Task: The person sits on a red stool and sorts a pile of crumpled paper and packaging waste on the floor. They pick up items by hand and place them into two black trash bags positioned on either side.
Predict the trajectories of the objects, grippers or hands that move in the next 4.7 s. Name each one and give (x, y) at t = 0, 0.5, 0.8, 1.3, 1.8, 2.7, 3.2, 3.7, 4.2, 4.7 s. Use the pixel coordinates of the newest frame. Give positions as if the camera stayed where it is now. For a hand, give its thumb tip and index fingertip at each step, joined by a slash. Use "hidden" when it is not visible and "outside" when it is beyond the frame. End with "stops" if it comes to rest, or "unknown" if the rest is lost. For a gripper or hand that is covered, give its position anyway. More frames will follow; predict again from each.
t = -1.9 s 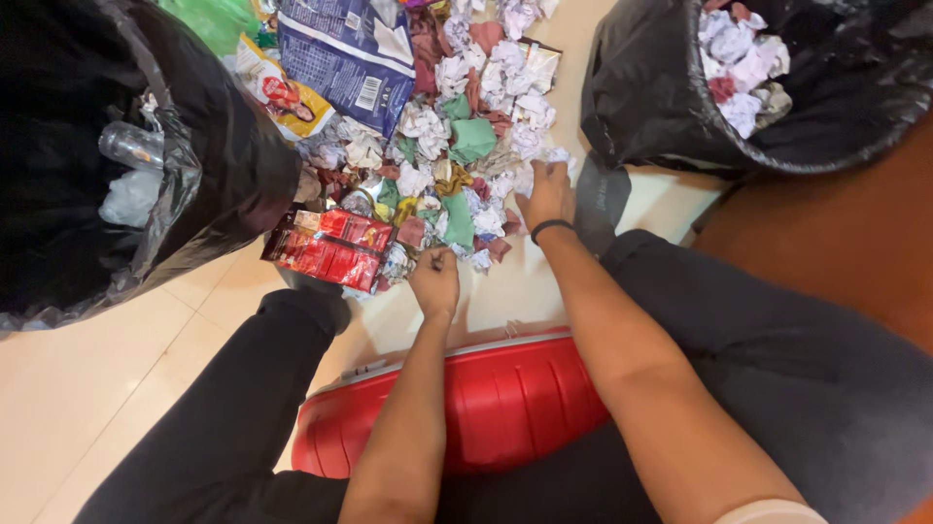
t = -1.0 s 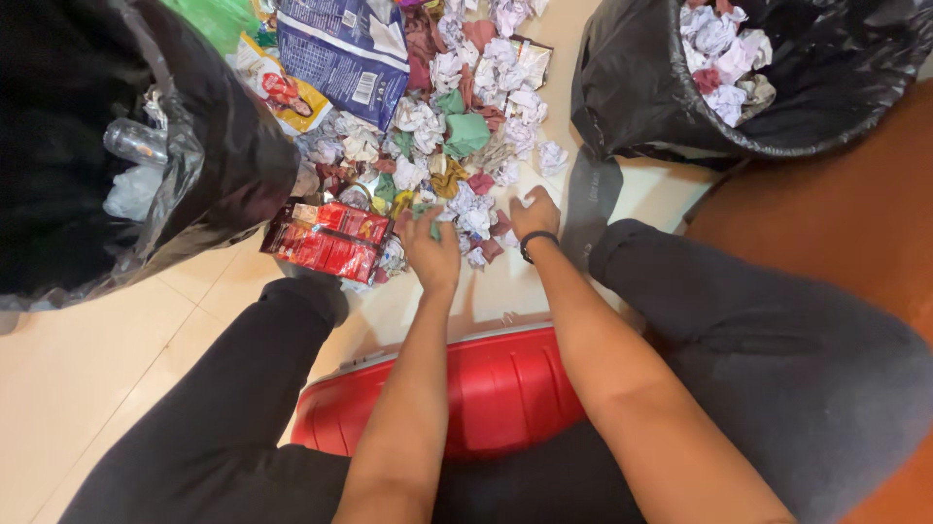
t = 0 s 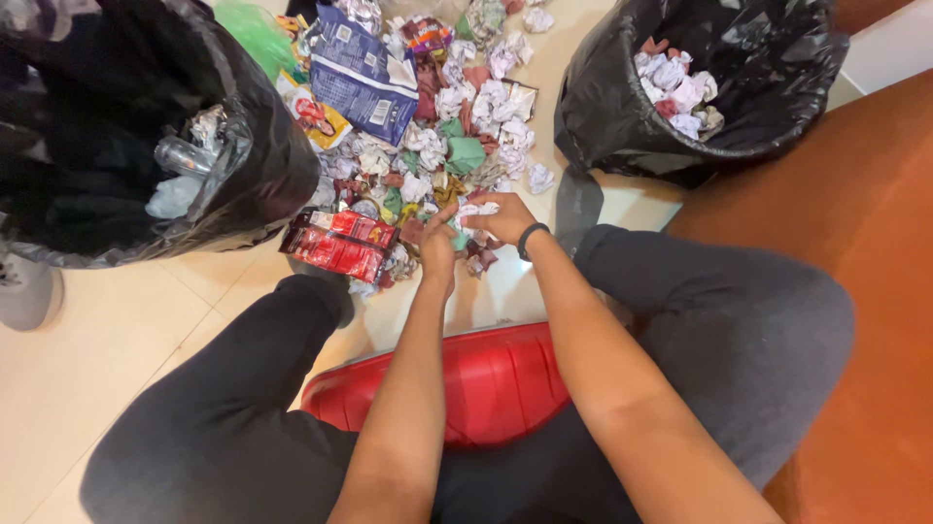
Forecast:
handful of white crumpled paper: (478, 211) (499, 179) (650, 27) hidden hidden hidden hidden hidden hidden hidden
handful of green and white crumpled paper: (458, 233) (424, 214) (444, 216) (503, 225) (628, 139) hidden hidden hidden hidden hidden
handful of white paper balls: hidden hidden hidden hidden hidden hidden (468, 243) (467, 249) (470, 250) (432, 263)
left hand: (452, 233)/(458, 208) (426, 193)/(425, 190) (447, 192)/(448, 184) (483, 173)/(491, 203) (629, 77)/(643, 114) (477, 293)/(479, 263) (460, 260)/(447, 247) (478, 269)/(467, 241) (472, 260)/(463, 241) (438, 247)/(431, 263)
right hand: (465, 224)/(468, 212) (472, 190)/(475, 165) (622, 25)/(628, 47) outside/(798, 35) outside/(792, 20) (629, 100)/(643, 92) (504, 228)/(518, 201) (504, 264)/(503, 231) (481, 288)/(481, 243) (487, 283)/(479, 261)

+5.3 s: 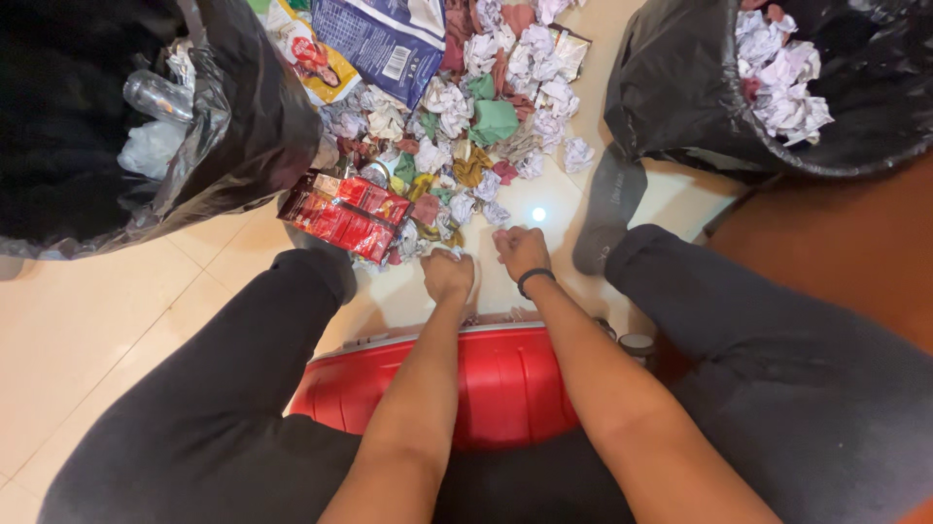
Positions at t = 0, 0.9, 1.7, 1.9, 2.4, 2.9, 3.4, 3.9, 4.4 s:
handful of reddish crumpled paper: (503, 239) (538, 156) outside outside (921, 48) hidden hidden hidden hidden
handful of white paper balls: (450, 255) (525, 206) (605, 219) (609, 222) (685, 212) (857, 43) hidden hidden hidden
left hand: (467, 257)/(452, 259) (543, 182)/(536, 176) (612, 173)/(613, 169) (621, 179)/(632, 162) (690, 135)/(678, 187) outside (493, 168)/(503, 180) (503, 225)/(502, 225) (508, 223)/(501, 201)
right hand: (496, 234)/(500, 245) (543, 141)/(535, 133) outside outside outside outside outside (549, 143)/(562, 111) (551, 187)/(562, 146)

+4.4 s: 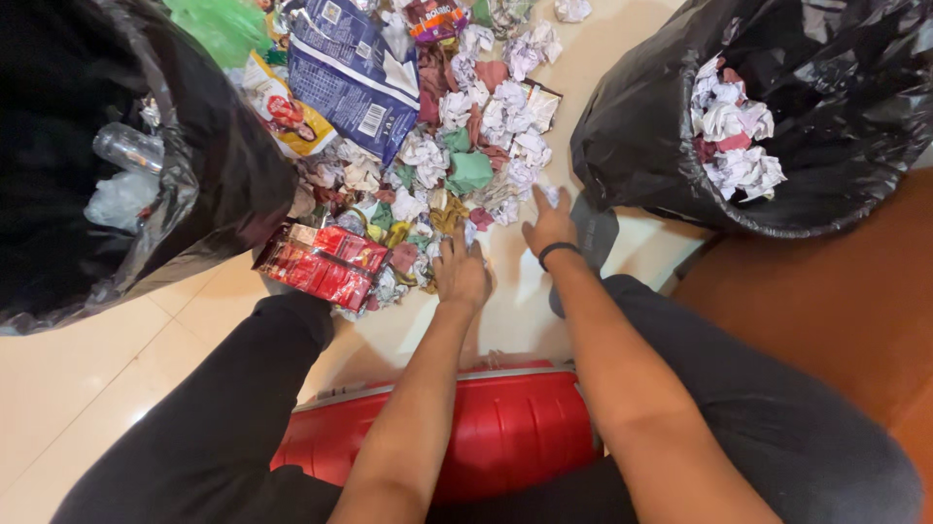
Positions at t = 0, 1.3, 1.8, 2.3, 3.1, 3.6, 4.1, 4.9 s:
white crumpled paper ball: (548, 196) (486, 217) outside hidden hidden hidden hidden hidden
white crumpled paper ball: (468, 233) hidden (512, 262) (682, 193) hidden hidden hidden hidden
small white paper wad: (480, 258) (480, 258) (480, 258) (480, 258) (480, 258) (479, 255) (459, 268) (486, 261)
left hand: (485, 267)/(478, 245) (455, 211)/(472, 209) (513, 219)/(528, 247) (706, 139)/(709, 150) (466, 291)/(463, 289) (434, 288)/(420, 269) (450, 299)/(437, 272) (456, 293)/(436, 291)
right hand: (527, 228)/(536, 189) (472, 209)/(478, 202) outside/(920, 86) outside (577, 179)/(594, 169) (472, 269)/(492, 240) (468, 286)/(469, 257) (497, 267)/(501, 262)

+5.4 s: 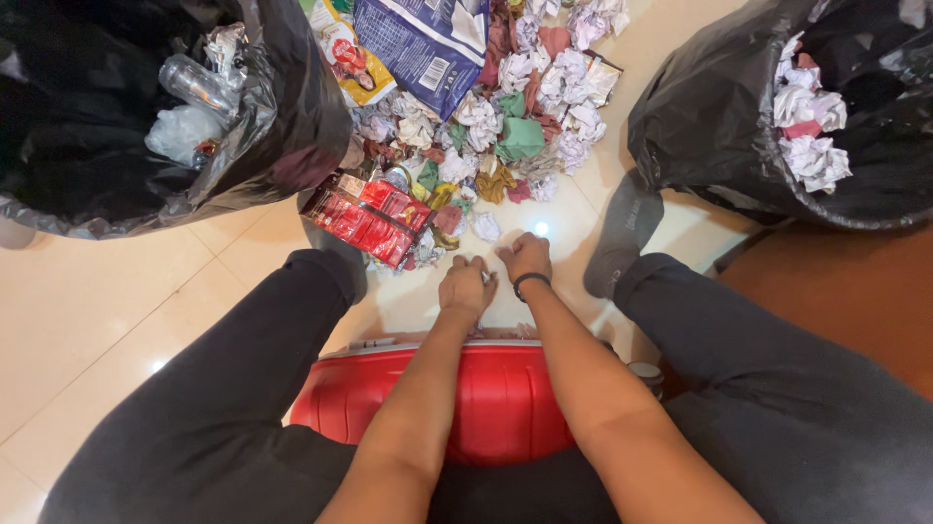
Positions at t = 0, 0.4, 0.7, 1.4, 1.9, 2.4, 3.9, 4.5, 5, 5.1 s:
banana peel: (440, 196) (440, 196) (440, 196) hidden hidden hidden (461, 224) (667, 158) outside (910, 19)
small white paper wad: (509, 243) (531, 219) (550, 198) hidden hidden hidden hidden hidden hidden hidden
brownish crumpled scraps: (483, 272) (478, 242) (490, 206) (564, 233) (684, 164) hidden (800, 127) hidden hidden hidden
left hand: (493, 278)/(481, 270) (487, 254)/(496, 249) (495, 206)/(500, 236) (597, 207)/(598, 241) (776, 110)/(747, 137) (556, 226)/(551, 229) (470, 263)/(471, 263) (505, 266)/(497, 263) (494, 269)/(486, 270) (493, 269)/(486, 271)
right hand: (497, 252)/(516, 253) (518, 231)/(525, 238) (536, 220)/(543, 188) outside outside (868, 68)/(868, 69) (477, 229)/(482, 226) (734, 124)/(741, 125) outside outside

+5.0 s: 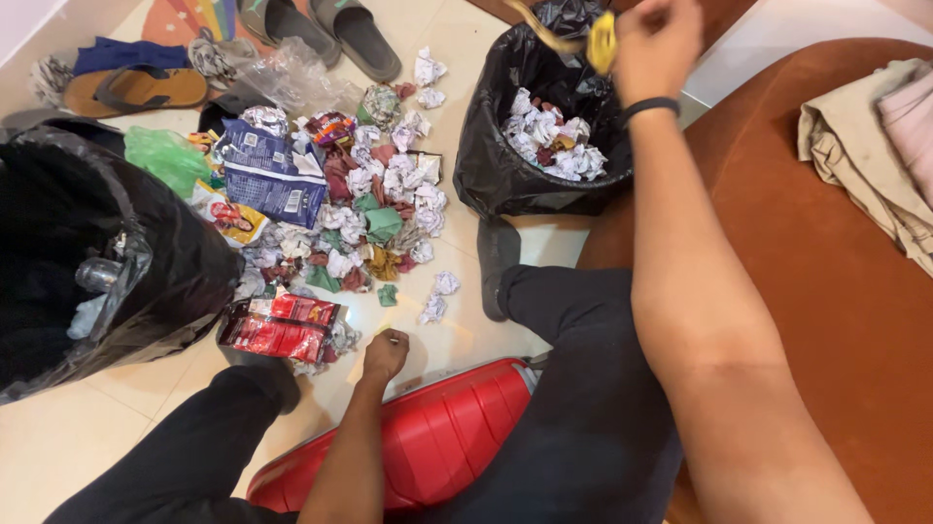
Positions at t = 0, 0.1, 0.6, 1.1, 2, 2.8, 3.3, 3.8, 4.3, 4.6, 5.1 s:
red snack wrapper: (283, 327) (283, 327) (283, 327) (288, 325) (378, 303) (390, 299) (364, 297) (324, 266) (42, 298) (66, 295) (66, 295)
blue plastic packet: (271, 173) (271, 173) (271, 173) (271, 173) (271, 173) (271, 173) (271, 173) (271, 173) (271, 173) (275, 187) (320, 193)
banana peel: (595, 41) (550, 76) (560, 130) stops
left hand: (406, 336)/(402, 341) (405, 336)/(403, 341) (371, 338)/(370, 343) (313, 338)/(304, 340) (374, 291)/(340, 279) (377, 293)/(367, 281) (349, 296)/(347, 287) (316, 258)/(302, 251) (121, 292)/(96, 281) (325, 267)/(316, 252) (327, 237)/(327, 234)
right hand: (640, 5)/(650, 7) (561, 71)/(575, 60) (376, 273)/(381, 269) (365, 320)/(365, 320) (396, 288)/(394, 297) (389, 281)/(383, 269) (369, 293)/(361, 284) (337, 263)/(337, 246) (341, 260)/(340, 262) (367, 277)/(364, 279) (400, 260)/(398, 264)

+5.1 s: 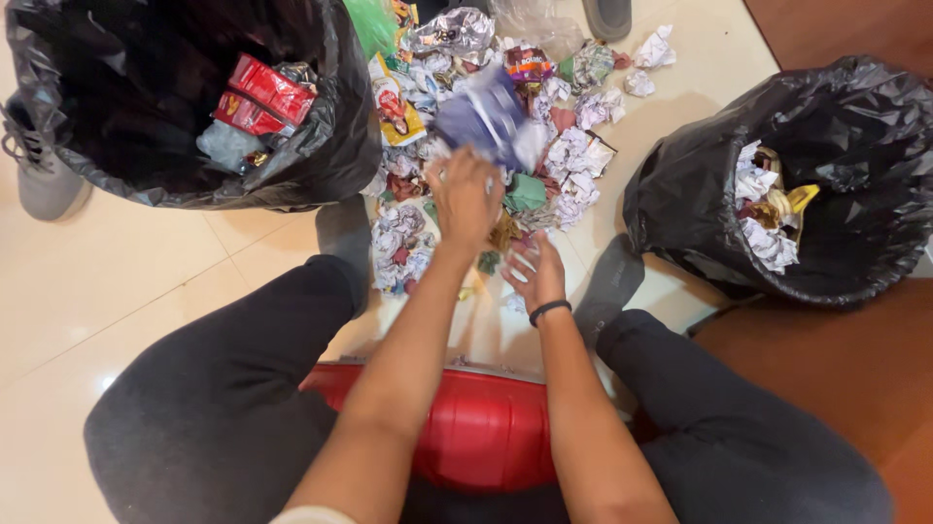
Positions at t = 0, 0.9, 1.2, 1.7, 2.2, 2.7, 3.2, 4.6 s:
blue plastic packet: (490, 122) (506, 215) (543, 214) (523, 232) (515, 221) (487, 191) (229, 84) (246, 89)
left hand: (494, 182)/(495, 178) (486, 259)/(494, 209) (522, 265)/(537, 225) (513, 242)/(520, 218) (504, 230)/(503, 214) (497, 229)/(473, 184) (338, 155)/(318, 128) (499, 303)/(492, 302)
right hand: (541, 238)/(531, 237) (514, 243)/(511, 216) (532, 225)/(529, 208) (524, 227)/(524, 208) (535, 220)/(534, 199) (510, 211)/(516, 181) (522, 228)/(515, 228) (507, 276)/(500, 289)

